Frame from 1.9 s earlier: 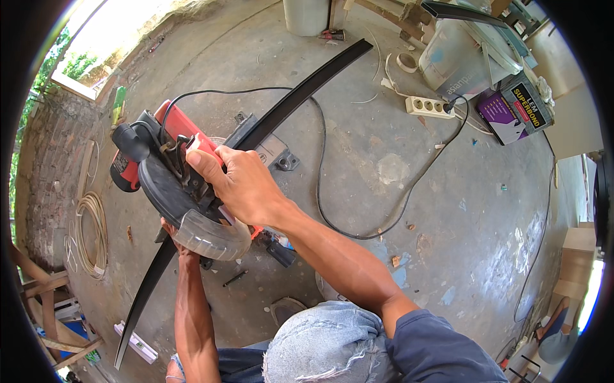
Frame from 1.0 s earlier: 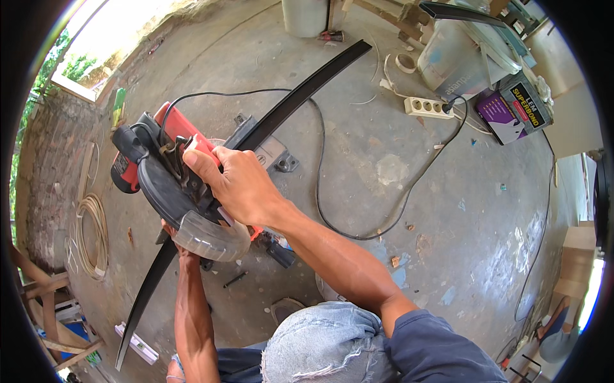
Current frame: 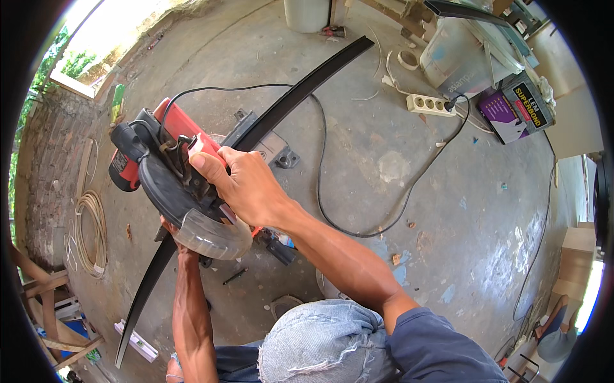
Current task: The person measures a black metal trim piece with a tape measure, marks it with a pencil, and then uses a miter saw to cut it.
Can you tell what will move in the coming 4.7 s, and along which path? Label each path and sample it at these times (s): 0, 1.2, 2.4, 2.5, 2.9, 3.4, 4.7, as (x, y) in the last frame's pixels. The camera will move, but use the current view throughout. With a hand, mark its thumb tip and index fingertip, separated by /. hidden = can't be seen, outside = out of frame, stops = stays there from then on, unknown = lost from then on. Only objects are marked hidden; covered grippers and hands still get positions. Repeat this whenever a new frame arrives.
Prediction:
red and black miter saw: (182, 180) (182, 183) (154, 144) (152, 143) (145, 140) (149, 137) (149, 137)
black metal trim piece: (298, 93) (298, 93) (298, 93) (298, 93) (298, 93) (298, 93) (384, 151)
right hand: (194, 159)/(221, 177) (214, 174)/(228, 173) (117, 74)/(120, 84) (115, 72)/(117, 83) (107, 67)/(126, 74) (305, 121)/(312, 129) (386, 153)/(392, 146)

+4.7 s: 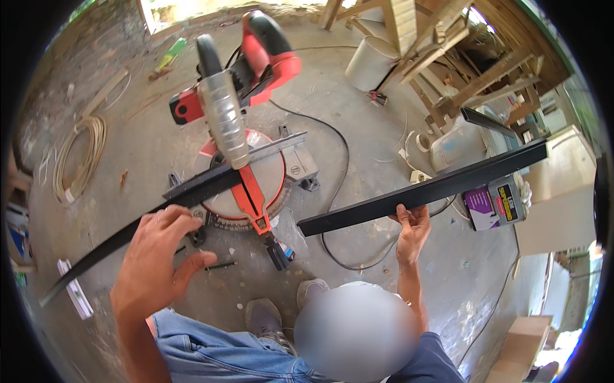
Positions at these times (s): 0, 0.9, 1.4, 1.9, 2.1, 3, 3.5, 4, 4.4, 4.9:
black metal trim piece: (422, 193) (437, 126) (448, 146) (464, 113) (412, 80) (166, 111) (128, 125) (148, 99) (170, 62) (131, 54)
black metal trim piece: (489, 123) (489, 123) (489, 123) (489, 123) (489, 123) (496, 123) (486, 154) (459, 162) (337, 60) (332, 45)
left hand: (211, 261)/(197, 222) (370, 199)/(367, 170) (379, 198)/(372, 176) (369, 191)/(365, 171) (351, 183)/(345, 166) (269, 169)/(239, 118) (127, 142)/(135, 105) (130, 129)/(150, 91) (149, 109)/(163, 78) (130, 110)/(184, 54)
right hand: (402, 203)/(406, 200) (345, 223)/(349, 203) (366, 229)/(389, 198) (345, 239)/(354, 202) (335, 229)/(341, 191) (479, 109)/(476, 110) (421, 171)/(434, 152) (345, 205)/(342, 182) (268, 203)/(254, 193) (230, 197)/(244, 155)

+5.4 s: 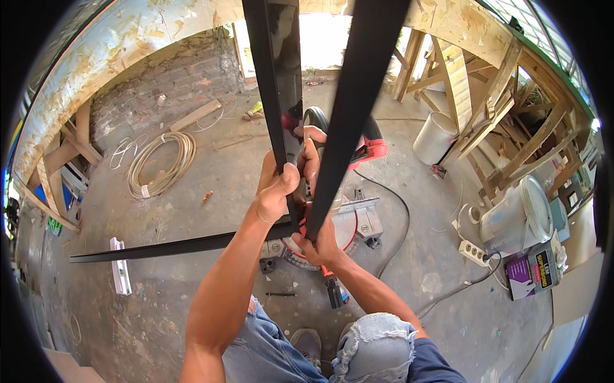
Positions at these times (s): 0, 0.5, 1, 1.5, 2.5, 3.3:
black metal trim piece: (282, 110) (270, 116) (268, 103) (268, 101) (282, 113) (282, 116)
black metal trim piece: (350, 115) (305, 114) (307, 100) (284, 89) (302, 109) (301, 112)
left hand: (291, 168)/(319, 137) (278, 168)/(315, 140) (277, 165)/(300, 148) (274, 163)/(297, 144) (301, 175)/(294, 151) (310, 178)/(293, 153)
right hand: (293, 236)/(310, 201) (292, 237)/(312, 208) (291, 234)/(315, 208) (287, 231)/(308, 206) (305, 251)/(304, 226) (306, 250)/(300, 220)

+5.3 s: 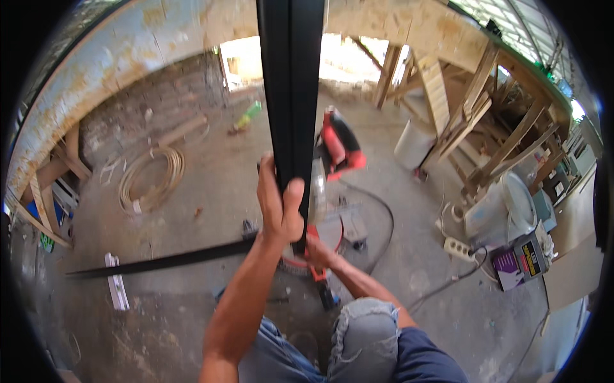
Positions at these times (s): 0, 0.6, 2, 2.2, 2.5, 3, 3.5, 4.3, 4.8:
black metal trim piece: (278, 124) (314, 153) (303, 134) (306, 140) (311, 142) (303, 144) (299, 145) (284, 143) (283, 140)
black metal trim piece: (303, 124) (341, 144) (321, 139) (324, 145) (328, 147) (320, 147) (316, 147) (326, 143) (321, 141)
left hand: (300, 182)/(295, 161) (325, 182)/(314, 158) (314, 192)/(310, 173) (314, 189)/(310, 172) (316, 188)/(312, 172) (312, 188)/(311, 172) (309, 188)/(308, 171) (319, 185)/(298, 171) (308, 172)/(298, 165)
right hand: (298, 259)/(297, 242) (314, 263)/(314, 242) (307, 262)/(309, 245) (307, 261)/(308, 241) (308, 256)/(309, 234) (308, 252)/(310, 229) (304, 256)/(307, 236) (308, 257)/(315, 242) (304, 253)/(316, 234)

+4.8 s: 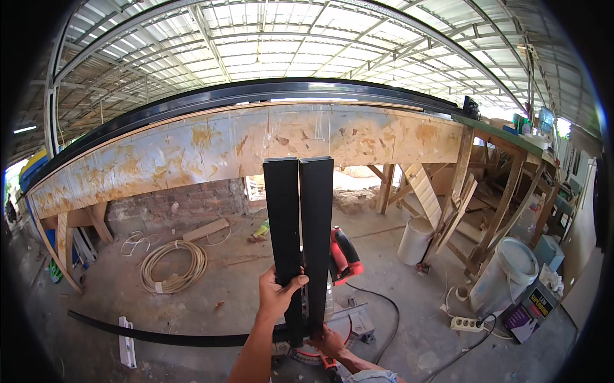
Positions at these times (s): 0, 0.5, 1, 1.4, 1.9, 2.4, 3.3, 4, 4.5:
black metal trim piece: (287, 251) (289, 251) (292, 252) (293, 254) (315, 253) (259, 260) (330, 254) (372, 230) (393, 237)
black metal trim piece: (317, 249) (315, 248) (315, 250) (317, 251) (346, 250) (420, 286) (371, 254) (393, 246) (414, 245)
left hand: (306, 275)/(298, 269) (310, 273)/(301, 265) (311, 272)/(306, 262) (310, 278)/(304, 264) (335, 279)/(328, 264) (285, 275)/(287, 265) (366, 261)/(356, 255) (405, 228)/(388, 228) (419, 239)/(403, 238)
right hand: (304, 343)/(315, 327) (305, 342)/(312, 327) (303, 340)/(308, 334) (305, 345)/(310, 334) (330, 327)/(332, 314) (431, 284)/(432, 278) (387, 307)/(379, 303) (367, 311)/(376, 299) (384, 290)/(393, 286)

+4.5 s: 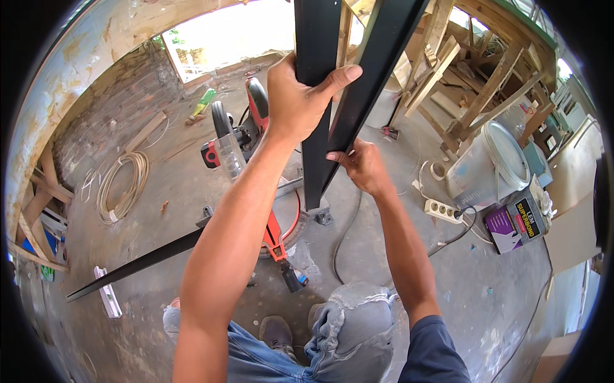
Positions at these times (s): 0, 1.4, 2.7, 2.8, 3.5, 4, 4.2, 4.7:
black metal trim piece: (363, 91) (332, 80) (325, 90) (325, 90) (326, 91) stops
left hand: (362, 73)/(336, 75) (343, 95)/(325, 79) (339, 110)/(317, 103) (339, 110)/(317, 104) (340, 112)/(321, 105) (341, 111)/(321, 108) stops
right hand: (327, 156)/(342, 151) (323, 159)/(325, 147) (308, 205)/(311, 191) (309, 209)/(310, 195) stops

